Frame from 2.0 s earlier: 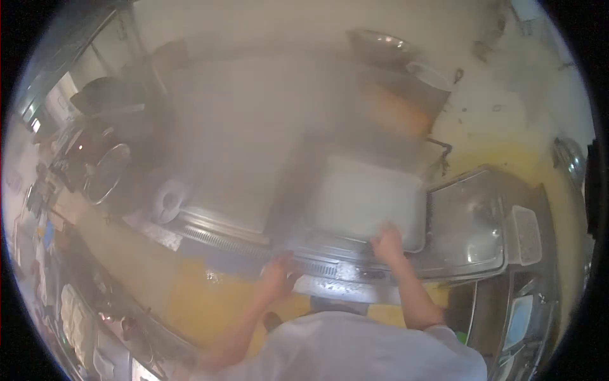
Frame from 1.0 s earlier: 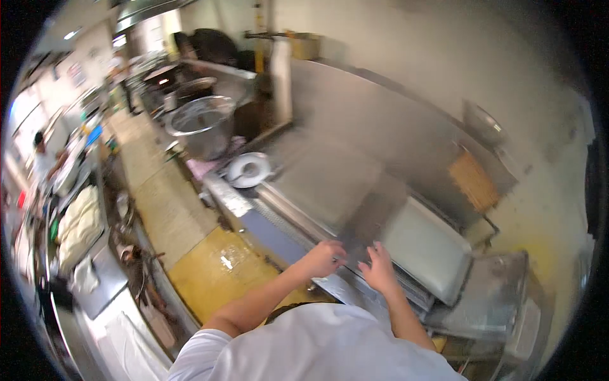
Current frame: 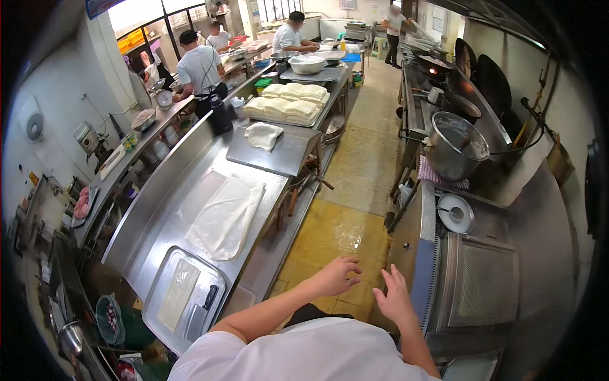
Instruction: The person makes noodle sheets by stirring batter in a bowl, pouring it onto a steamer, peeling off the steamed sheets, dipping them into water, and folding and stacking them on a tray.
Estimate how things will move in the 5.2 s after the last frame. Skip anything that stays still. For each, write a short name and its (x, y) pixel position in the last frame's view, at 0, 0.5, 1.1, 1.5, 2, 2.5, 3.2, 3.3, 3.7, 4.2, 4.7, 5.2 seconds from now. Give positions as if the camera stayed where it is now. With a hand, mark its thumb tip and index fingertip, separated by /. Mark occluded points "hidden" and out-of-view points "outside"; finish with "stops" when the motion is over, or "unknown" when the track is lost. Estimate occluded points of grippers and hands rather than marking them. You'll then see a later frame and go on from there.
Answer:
left hand: (359, 280)/(359, 272) (367, 285)/(367, 277) (372, 286)/(373, 278) (375, 283)/(376, 275) (386, 278)/(387, 271) (386, 269)/(388, 261) (419, 302)/(424, 297) (428, 318)/(435, 315) (453, 379)/(459, 380) outside/(453, 379) outside outside/(479, 380)

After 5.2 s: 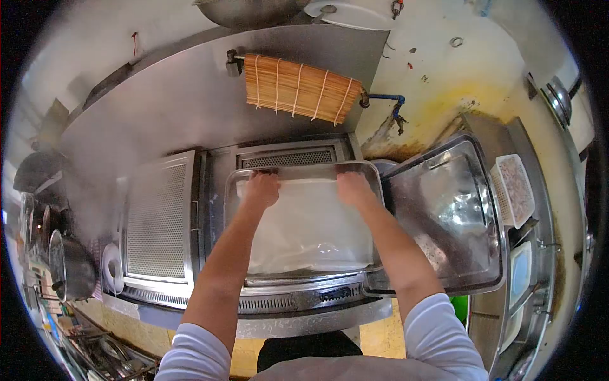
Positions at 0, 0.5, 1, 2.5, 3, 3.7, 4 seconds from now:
white steaming cloth: (310, 225) (307, 227) (289, 206) (60, 283) (152, 279) (170, 243) (172, 238)
left hand: (274, 185)/(271, 182) (239, 197)/(238, 193) (118, 183)/(128, 174) unknown
right hand: (343, 186)/(343, 185) (376, 188)/(372, 184) (469, 149)/(462, 135) (43, 309)/(46, 306) (172, 269)/(176, 270) (196, 188)/(201, 188) (197, 178)/(202, 177)

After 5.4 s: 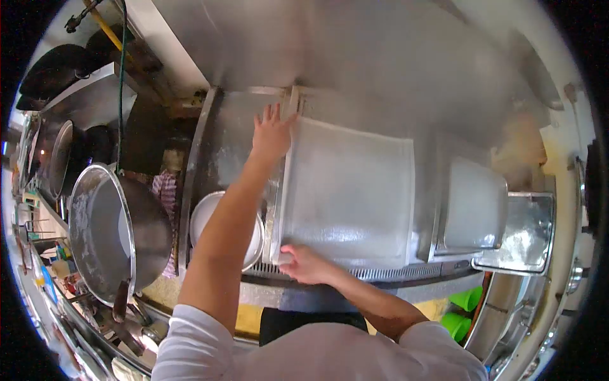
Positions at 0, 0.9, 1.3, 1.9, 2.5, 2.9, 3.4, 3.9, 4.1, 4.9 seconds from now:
white steaming cloth: (346, 192) (352, 197) (346, 197) (346, 197) (346, 199) (358, 220) (255, 333) stops
long ladle with wooden handle: (123, 286) (123, 286) (123, 286) (123, 286) (123, 286) (123, 286) (123, 286) (120, 291) (98, 265) (123, 285)
left hand: (285, 129)/(294, 116) (315, 273)/(310, 259) (316, 301)/(309, 291) (294, 327)/(288, 316) (334, 332)/(329, 323) (351, 338)/(346, 329) (225, 371)/(212, 363) (163, 365)/(152, 357) (162, 366)/(152, 357) (150, 379)/(140, 373)
right hand: (281, 262)/(281, 251) (416, 161)/(421, 151) (405, 177)/(415, 154) (322, 236)/(321, 229) (399, 255)/(398, 251) (403, 289)/(399, 279) (236, 375)/(218, 366) (124, 330)/(109, 324) (78, 296)/(74, 284) (115, 324)/(110, 317)

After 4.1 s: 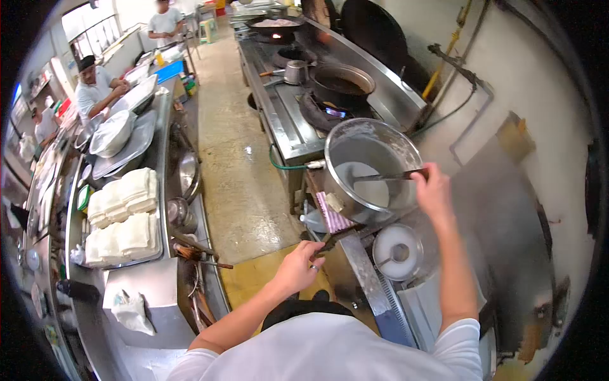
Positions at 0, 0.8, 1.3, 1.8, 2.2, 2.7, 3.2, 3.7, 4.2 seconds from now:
long ladle with wooden handle: (392, 176) (397, 204) (397, 195) (371, 192) (392, 200) (391, 194) (378, 192) (375, 198) (388, 205)
left hand: (323, 261)/(322, 246) (297, 253)/(292, 237) (311, 250)/(307, 235) (347, 203)/(347, 184) (350, 195)/(353, 187) (350, 195)/(353, 188) (346, 194)/(353, 187) (344, 196)/(356, 187) (386, 201)/(386, 183)
right hand: (415, 174)/(423, 170) (426, 214)/(430, 210) (423, 212)/(426, 209) (398, 216)/(398, 214) (412, 213)/(417, 213) (400, 217)/(403, 213) (392, 216)/(395, 214) (406, 218)/(404, 220) (423, 217)/(427, 206)

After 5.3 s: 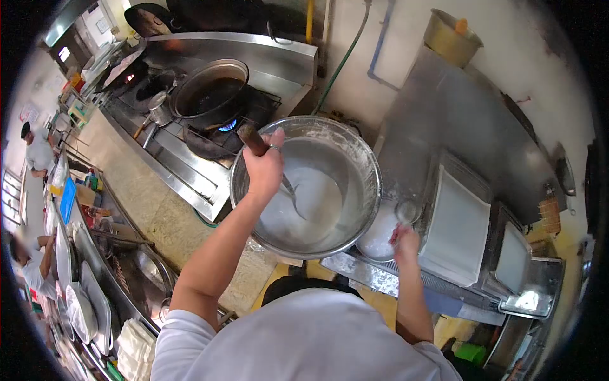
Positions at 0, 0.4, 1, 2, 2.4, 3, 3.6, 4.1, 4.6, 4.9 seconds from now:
long ladle with wooden handle: (280, 173) (259, 168) (269, 181) (256, 228) stops
small metal cup with handle: (407, 211) (328, 151) (310, 182) (336, 196) (433, 232) (481, 238) (476, 235) (470, 245) (482, 231) (489, 211)
left hand: (279, 129)/(275, 153) (259, 133)/(254, 157) (247, 155)/(236, 181) (250, 249)/(237, 257) (384, 282)/(377, 281) (431, 280)/(428, 275) (436, 272)/(436, 268) (430, 268)/(430, 263) (430, 265)/(429, 259) (448, 259)/(448, 246)
right hand: (400, 224)/(397, 226) (354, 169)/(351, 167) (316, 187)/(318, 188) (366, 214)/(358, 217) (452, 252)/(443, 254) (479, 254)/(478, 254) (474, 247)/(475, 249) (467, 259)/(466, 262) (476, 243)/(475, 241) (482, 228)/(482, 225)

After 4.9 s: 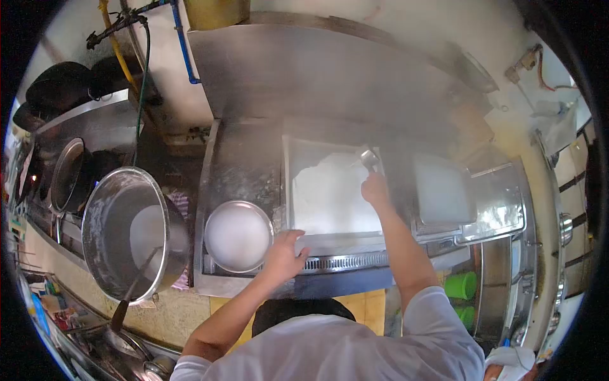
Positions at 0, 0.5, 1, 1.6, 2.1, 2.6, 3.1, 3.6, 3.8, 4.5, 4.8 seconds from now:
small metal cup with handle: (368, 158) (391, 185) hidden hidden (348, 147) (309, 132) (309, 131) (251, 194) (232, 233) (236, 255) (236, 255)
left hand: (307, 249)/(300, 233) (339, 196)/(314, 182) (353, 176)/(327, 157) (356, 189)/(339, 173) (244, 246)/(240, 243) (239, 248)/(238, 241) (239, 244)/(236, 235) (239, 255)/(238, 252) (241, 270)/(237, 265) (271, 340)/(259, 338) outside
right hand: (368, 182)/(368, 178) (385, 214)/(382, 204) (397, 234)/(397, 225) (400, 232)/(400, 214) (357, 177)/(350, 168) (325, 154)/(322, 145) (326, 155)/(323, 144) (273, 218)/(266, 214) (250, 250)/(247, 248) (269, 331)/(257, 324) (274, 379)/(259, 377)

